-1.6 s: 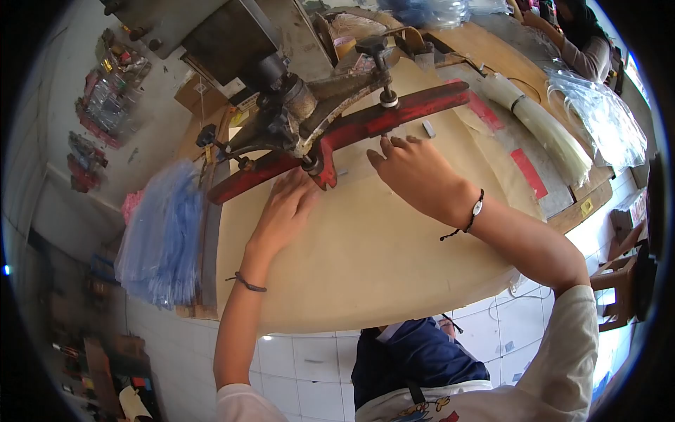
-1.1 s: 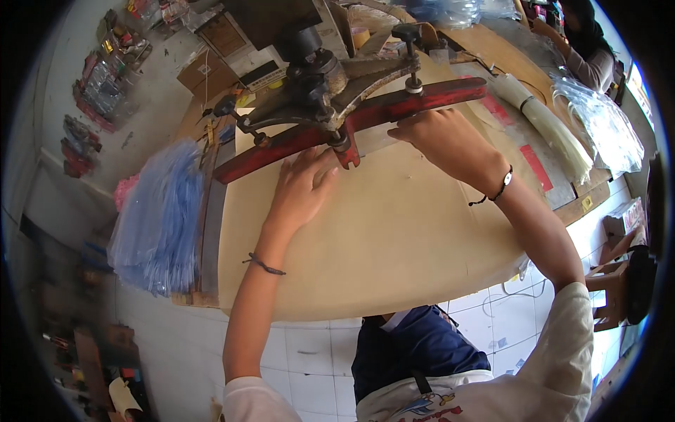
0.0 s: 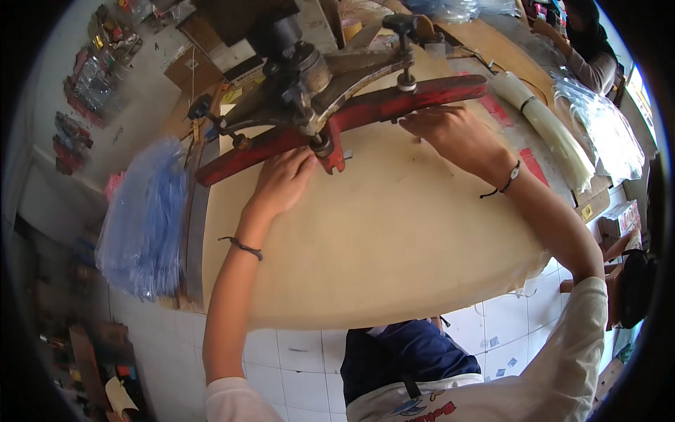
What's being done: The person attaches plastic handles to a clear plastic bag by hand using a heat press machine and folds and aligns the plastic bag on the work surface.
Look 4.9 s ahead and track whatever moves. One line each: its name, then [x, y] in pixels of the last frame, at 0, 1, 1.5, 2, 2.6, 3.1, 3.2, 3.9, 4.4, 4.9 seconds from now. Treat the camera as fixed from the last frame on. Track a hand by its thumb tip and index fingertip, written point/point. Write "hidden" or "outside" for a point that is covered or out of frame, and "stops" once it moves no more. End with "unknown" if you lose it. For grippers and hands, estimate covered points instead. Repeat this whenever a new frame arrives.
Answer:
clear plastic bag: [364, 137] [369, 136] [370, 137] [374, 135] [371, 135] [375, 133] [375, 133] [372, 134] [378, 134] [378, 133]
left hand: [310, 158]/[313, 149] [320, 156]/[321, 148] [321, 157]/[322, 151] [316, 163]/[315, 160] [315, 163]/[316, 148] [335, 181]/[336, 145] [339, 180]/[339, 145] [341, 183]/[339, 150] [366, 208]/[348, 173] [437, 180]/[423, 132]
right hand: [423, 136]/[406, 122] [419, 147]/[422, 132] [422, 148]/[423, 128] [440, 142]/[438, 116] [435, 147]/[434, 123] [432, 158]/[437, 122] [433, 158]/[437, 120] [426, 158]/[425, 130] [424, 162]/[422, 129] [432, 162]/[428, 125]

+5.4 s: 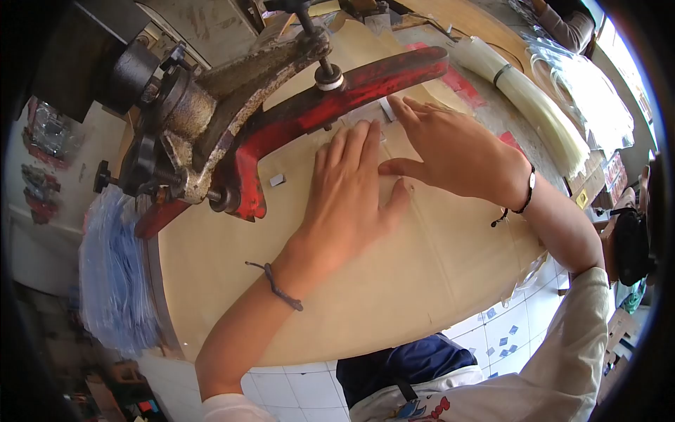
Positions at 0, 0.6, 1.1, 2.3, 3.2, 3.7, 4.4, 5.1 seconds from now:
clear plastic bag: [304, 148] [307, 147] [307, 147] [302, 148] [300, 148] [301, 149] [285, 152] [291, 155]
left hand: [397, 182]/[376, 128] [395, 177]/[375, 126] [396, 177]/[375, 124] [386, 169]/[366, 134] [376, 174]/[357, 144] [372, 174]/[355, 146] [336, 189]/[307, 155] [307, 213]/[277, 158]
right hand: [388, 170]/[402, 102] [394, 162]/[395, 105] [394, 160]/[395, 102] [393, 156]/[393, 126] [386, 163]/[376, 138] [386, 163]/[370, 133] [371, 186]/[365, 130] [372, 186]/[364, 131]

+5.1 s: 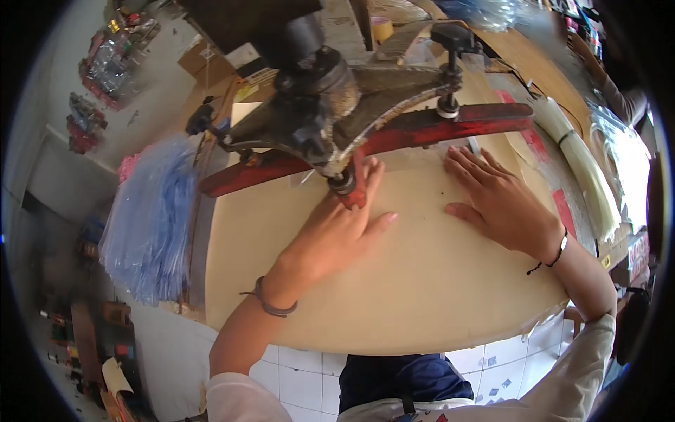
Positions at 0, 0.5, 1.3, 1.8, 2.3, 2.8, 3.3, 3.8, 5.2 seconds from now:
left hand: [390, 215]/[377, 159] [377, 211]/[362, 162] [374, 210]/[366, 163] [362, 217]/[358, 176] [359, 218]/[356, 178] [336, 221]/[321, 177] [333, 231]/[323, 183] [333, 232]/[322, 190] [301, 207]/[314, 189]
right hand: [452, 207]/[454, 159] [455, 207]/[455, 159] [454, 208]/[453, 160] [454, 207]/[453, 158] [454, 208]/[454, 160] [453, 207]/[453, 159] [448, 215]/[450, 161] [450, 207]/[451, 162] [454, 195]/[469, 138]

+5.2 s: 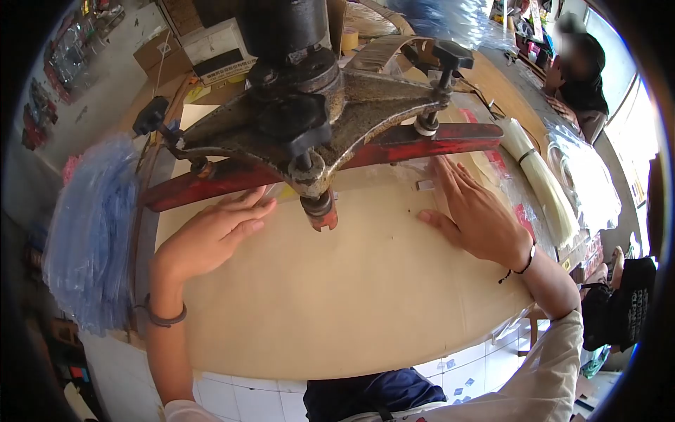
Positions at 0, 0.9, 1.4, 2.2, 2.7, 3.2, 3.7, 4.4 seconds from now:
left hand: [257, 226]/[270, 204] [254, 224]/[269, 200] [253, 229]/[270, 201] [250, 231]/[259, 200] [257, 239]/[263, 202] [257, 236]/[260, 204] [256, 244]/[259, 207] [254, 243]/[261, 208]
right hand: [424, 213]/[438, 155] [428, 211]/[434, 169] [426, 212]/[427, 174] stops

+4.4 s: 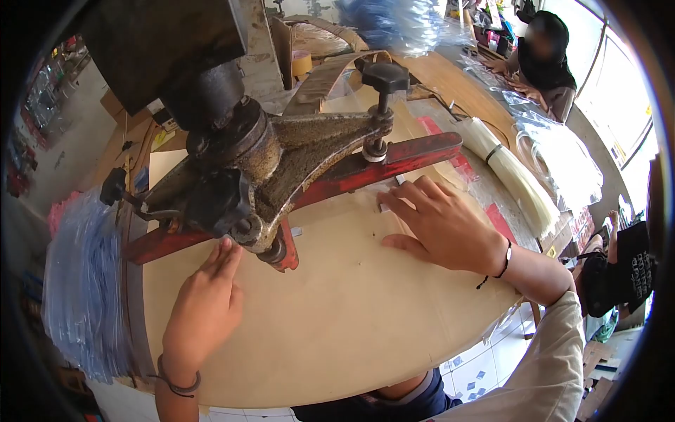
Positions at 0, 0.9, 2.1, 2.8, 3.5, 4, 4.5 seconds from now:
left hand: [231, 285]/[233, 250] [229, 285]/[232, 250] [254, 276]/[255, 257] [248, 273]/[247, 261] [252, 271]/[249, 276] stops

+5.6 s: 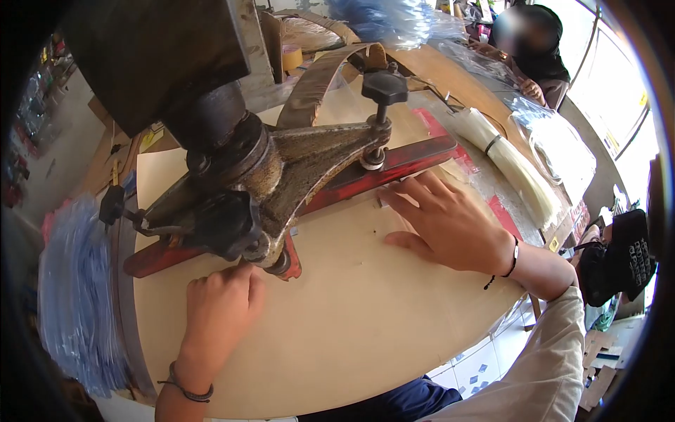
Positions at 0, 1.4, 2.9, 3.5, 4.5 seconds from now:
clear plastic bag: [327, 209] [327, 212] [328, 210] [316, 218] [327, 212]
left hand: [248, 277]/[247, 275] [255, 275]/[249, 272] [252, 277]/[254, 243] [243, 276]/[244, 242] [245, 352]/[266, 332]
right hand: [390, 239]/[387, 190] [406, 249]/[398, 195] [398, 235]/[392, 183] [404, 239]/[402, 190] [414, 260]/[435, 245]

